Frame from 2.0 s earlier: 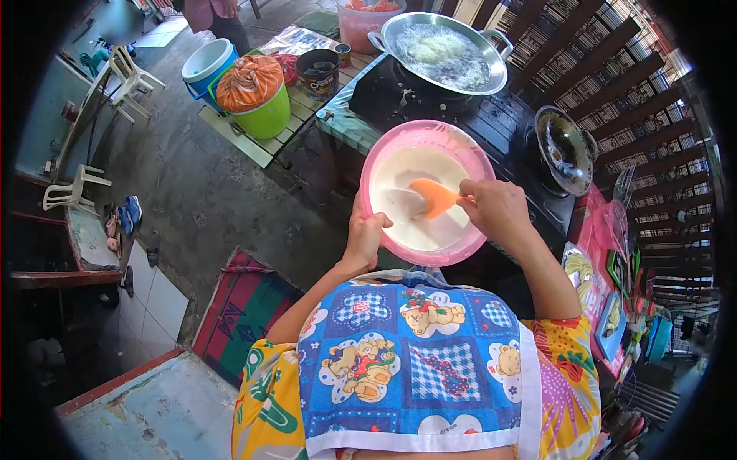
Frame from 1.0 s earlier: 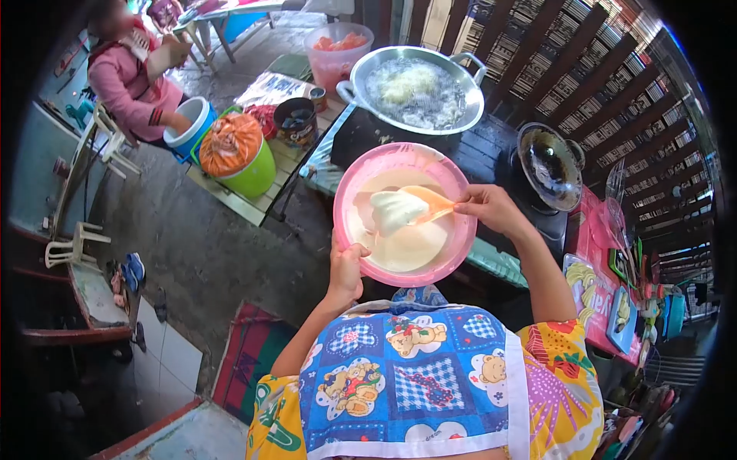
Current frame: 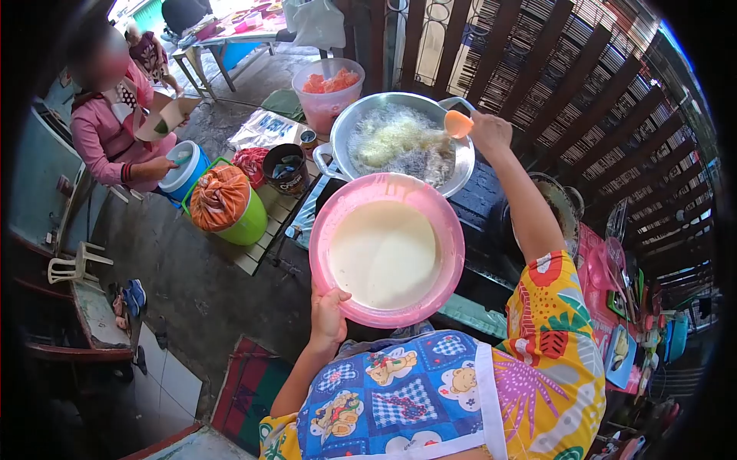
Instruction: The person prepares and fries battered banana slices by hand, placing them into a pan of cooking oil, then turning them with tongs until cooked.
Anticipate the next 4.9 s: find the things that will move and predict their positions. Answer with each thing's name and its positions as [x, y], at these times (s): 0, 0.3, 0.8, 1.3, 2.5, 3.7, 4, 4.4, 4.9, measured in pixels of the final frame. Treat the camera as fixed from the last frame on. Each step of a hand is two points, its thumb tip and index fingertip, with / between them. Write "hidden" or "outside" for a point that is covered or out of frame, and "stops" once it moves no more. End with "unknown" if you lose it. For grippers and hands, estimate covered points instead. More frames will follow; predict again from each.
pink batter bowl: [387, 250] [388, 263] [427, 313] [499, 329] [525, 330] [403, 336] [388, 337] [377, 337] [375, 327]
orange plastic spoon: [459, 124] [477, 162] [498, 362] [573, 362] [573, 362] [424, 346] [406, 323] [388, 345] [364, 346]
fan-cut banana: hidden hidden [573, 322] [573, 322] [521, 318] [387, 328] [387, 328] [360, 344] [343, 343]
left hand: [344, 296]/[332, 260] [341, 306]/[333, 273] [376, 343]/[379, 321] [456, 357]/[461, 343] [491, 363]/[485, 333] [366, 373]/[351, 337] [351, 373]/[337, 336] [339, 371]/[328, 334] unknown
right hand: [472, 128]/[477, 124] [507, 175]/[506, 173] [497, 343]/[493, 333] [573, 333]/[574, 331] [550, 320]/[547, 313] [461, 336]/[464, 327] [435, 314]/[439, 304] [415, 344]/[421, 331] [391, 345]/[396, 336]

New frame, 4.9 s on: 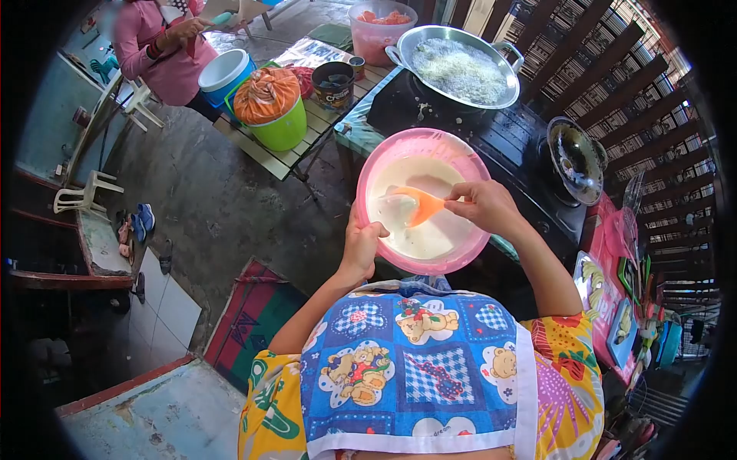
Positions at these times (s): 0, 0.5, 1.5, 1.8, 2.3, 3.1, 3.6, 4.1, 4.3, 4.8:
pink batter bowl: [434, 192] [432, 183] [433, 146] [429, 147] [456, 181] [564, 252] [576, 259] [573, 252] [564, 247] [520, 223]
orange plastic spoon: [425, 205] [449, 186] [482, 84] [503, 85] [460, 182] [538, 246] [538, 246] [538, 246] [538, 246] [510, 210]
fan-cut banana: [397, 210] [416, 188] [478, 74] [472, 82] hidden hidden hidden hidden hidden hidden
fan-cut banana: [608, 310] [608, 310] [608, 310] [608, 310] [608, 310] [581, 318] [569, 319] [607, 249] [520, 222] [440, 203]
right hand: [451, 206]/[454, 202] [477, 184]/[481, 192] [503, 79]/[505, 80] [528, 85]/[530, 88] [515, 195]/[516, 190] [598, 314]/[601, 312] [592, 315]/[592, 315] [644, 262]/[644, 258] [591, 233]/[589, 231] [574, 228]/[572, 224]

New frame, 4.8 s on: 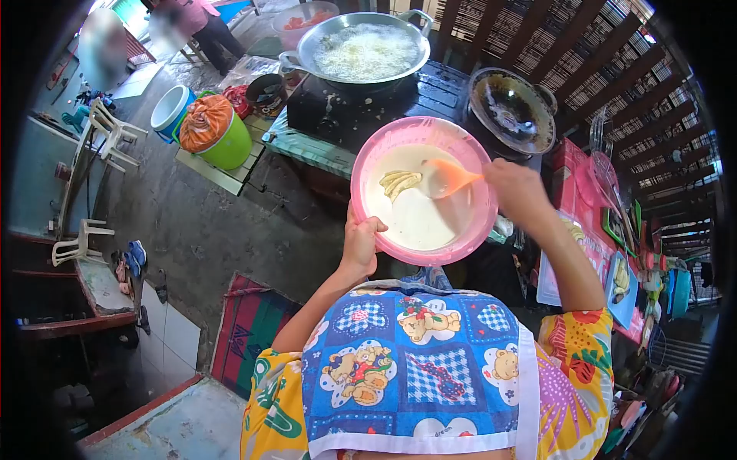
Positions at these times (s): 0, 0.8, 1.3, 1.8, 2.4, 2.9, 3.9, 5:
pink batter bowl: [424, 191] [364, 185] [358, 189] [350, 190] [341, 188] [355, 130] [345, 142] [431, 189]
orange plastic spoon: [455, 178] [414, 168] [404, 178] [381, 188] [382, 183] [418, 79] [417, 49] [447, 202]
fan-cut banana: [400, 184] [400, 184] [400, 184] [365, 197] [358, 193] [379, 82] [393, 58] hidden
left hand: [381, 226]/[374, 193] [325, 221]/[319, 188] [319, 226]/[314, 191] [312, 225]/[308, 189] [303, 226]/[299, 192] [315, 167]/[309, 139] [308, 182]/[300, 159] [378, 214]/[380, 188]
right hand: [496, 184]/[492, 179] [410, 164]/[423, 168] [400, 173]/[408, 169] [374, 186]/[380, 179] [384, 181]/[389, 182] [429, 66]/[431, 74] [421, 38]/[429, 40] [552, 193]/[554, 186]

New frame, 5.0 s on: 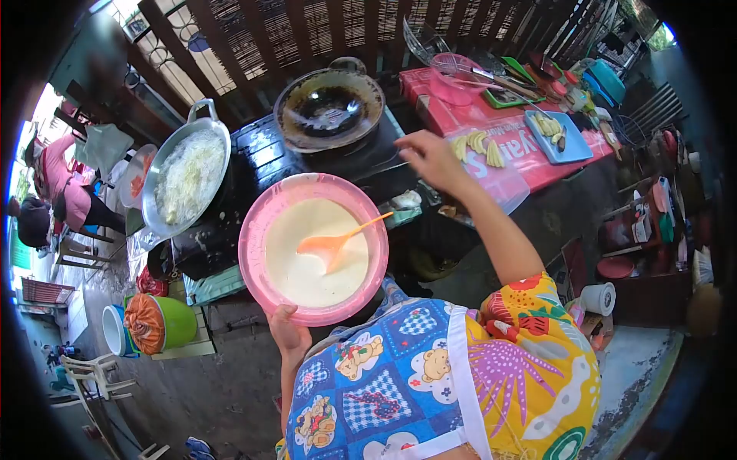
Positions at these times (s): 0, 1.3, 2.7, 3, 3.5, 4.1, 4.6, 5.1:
pink batter bowl: [313, 248] [348, 210] [250, 291] [249, 297] [243, 307] [244, 307] [230, 255] [246, 270]
orange plastic spoon: [334, 245] [334, 245] [292, 249] [274, 242] [281, 271] [290, 258] [262, 165] [259, 157]
fan-cut banana: [458, 147] [443, 111] [221, 339] [221, 339] [215, 360] [221, 340] [166, 231] [186, 195]
left hand: [292, 308]/[279, 284] [342, 268]/[317, 250] [263, 339]/[235, 321] [260, 346]/[233, 325] [254, 352]/[227, 333] [253, 353]/[228, 333] [236, 309]/[214, 292] [256, 323]/[234, 309]
right hand: [405, 154]/[402, 146] [453, 103]/[451, 99] [272, 259]/[272, 254] [256, 252]/[254, 243] [251, 298]/[253, 287] [266, 280]/[274, 273] [232, 171]/[240, 172] [223, 155]/[228, 149]

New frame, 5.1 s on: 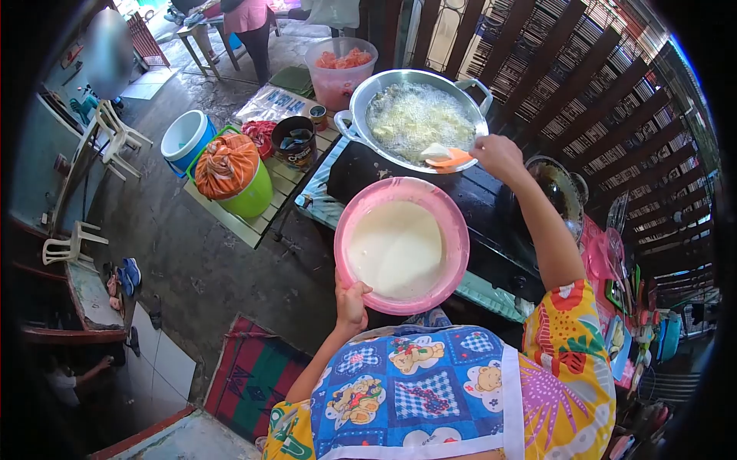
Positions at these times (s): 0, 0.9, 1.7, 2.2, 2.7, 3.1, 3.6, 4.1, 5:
pink batter bowl: [401, 245] [418, 260] [510, 294] [532, 297] [536, 295] [470, 286] [446, 280] [431, 286] [414, 292]
orange plastic spoon: [455, 159] [451, 225] [478, 289] [478, 289] [478, 289] [478, 289] [475, 258] [453, 219] [424, 257]
fan-cut banana: [580, 324] [580, 324] [580, 324] [576, 326] [614, 301] [459, 276] [459, 276] [433, 282] [385, 292]
left hand: [366, 290]/[353, 258] [375, 299]/[366, 266] [474, 324]/[473, 299] [502, 325]/[501, 304] [503, 323]/[502, 302] [429, 315]/[425, 281] [410, 316]/[400, 281] [390, 321]/[381, 281] [374, 326]/[367, 286]
right hand: [475, 153]/[478, 152] [501, 252]/[503, 247] [595, 316]/[597, 312] [585, 314]/[586, 315] [622, 304]/[619, 302] [492, 267]/[489, 258] [516, 290]/[513, 287] [480, 262]/[486, 259] [444, 292]/[444, 283]

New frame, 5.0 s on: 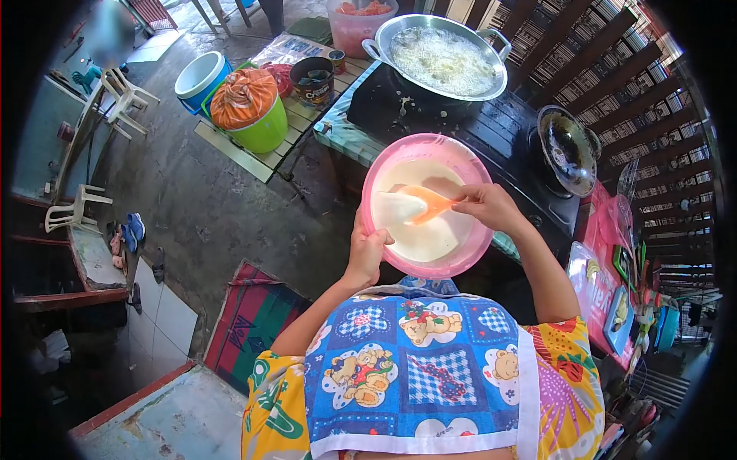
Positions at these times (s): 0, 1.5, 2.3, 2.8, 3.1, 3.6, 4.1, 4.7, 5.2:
pink batter bowl: [428, 206] [441, 128] [447, 135] [473, 185] [497, 208] [552, 220] [564, 225] [531, 205] [486, 203]
orange plastic spoon: [432, 204] [471, 61] [489, 66] [430, 201] [401, 214] [401, 214] [401, 214] [401, 214] [478, 205]
fan-cut banana: [398, 209] [479, 56] hidden hidden hidden hidden hidden hidden hidden
fan-cut banana: [592, 270] [592, 270] [592, 270] [592, 270] [592, 270] [595, 273] [593, 270] [606, 205] [461, 210]
left hand: [388, 238]/[381, 199] [405, 168]/[384, 140] [411, 174]/[390, 140] [423, 213]/[419, 180] [448, 226]/[451, 212] [534, 243]/[527, 227] [541, 250]/[534, 224] [499, 232]/[488, 197] [446, 239]/[435, 199]
right hand: [458, 207]/[457, 201] [503, 43]/[505, 43] [531, 64]/[533, 69] [530, 202]/[526, 191] [616, 215]/[615, 209] [603, 276]/[604, 266] [598, 272]/[597, 268] [614, 203]/[612, 195] [513, 217]/[507, 205]

